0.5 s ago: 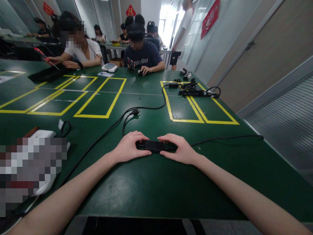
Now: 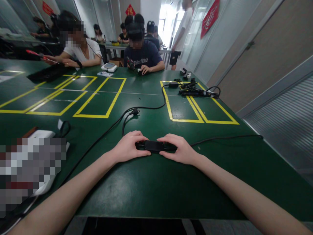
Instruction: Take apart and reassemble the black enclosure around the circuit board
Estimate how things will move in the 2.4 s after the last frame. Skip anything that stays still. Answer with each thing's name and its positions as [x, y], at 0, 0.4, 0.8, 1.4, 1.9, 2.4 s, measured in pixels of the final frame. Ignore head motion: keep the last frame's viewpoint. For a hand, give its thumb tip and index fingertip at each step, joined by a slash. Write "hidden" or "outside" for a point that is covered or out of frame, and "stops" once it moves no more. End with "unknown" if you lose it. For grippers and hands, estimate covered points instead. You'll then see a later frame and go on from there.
left hand: [149, 155]/[148, 146] [148, 156]/[147, 147] [149, 156]/[157, 143] [150, 154]/[156, 146] [154, 154]/[156, 147] [157, 155]/[155, 145]

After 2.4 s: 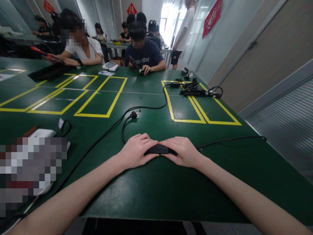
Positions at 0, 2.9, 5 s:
black plastic enclosure half: [157, 149] [147, 154] [147, 155]
black plastic enclosure half: [159, 153] [232, 115] [212, 121]
left hand: [158, 156]/[157, 146] [154, 155]/[157, 154] [154, 156]/[156, 156]
right hand: [160, 154]/[157, 148] [224, 120]/[235, 120] [204, 124]/[208, 121]

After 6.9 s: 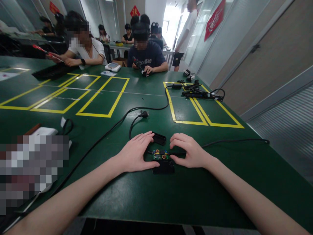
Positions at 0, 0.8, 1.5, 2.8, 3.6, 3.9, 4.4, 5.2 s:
black plastic enclosure half: [164, 168] [160, 164] [158, 159] [158, 159] [158, 159] [158, 159] [158, 159] [157, 156]
green circuit board with black cables: [161, 155] [159, 152] [158, 148] [157, 147] [156, 148] [156, 147] [157, 147] [156, 151]
left hand: [157, 167]/[154, 146] [151, 157]/[150, 150] [150, 154]/[154, 146] [150, 152]/[154, 142] [141, 146]/[142, 146] [140, 148]/[142, 148] [141, 150]/[142, 149] [143, 153]/[143, 152]
right hand: [169, 156]/[169, 152] [164, 159]/[166, 153] [171, 151]/[173, 152] [169, 149]/[169, 151] [170, 151]/[171, 154] [169, 148]/[169, 150] [171, 149]/[170, 151] [169, 154]/[166, 153]

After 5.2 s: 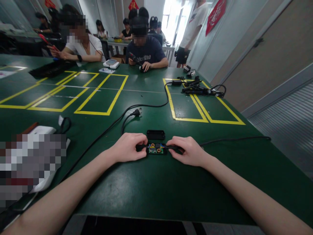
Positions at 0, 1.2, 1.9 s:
left hand: [142, 150]/[142, 150] [146, 148]/[145, 152] [148, 144]/[150, 144]
right hand: [168, 152]/[166, 150] [166, 154]/[166, 153] [166, 143]/[163, 143]

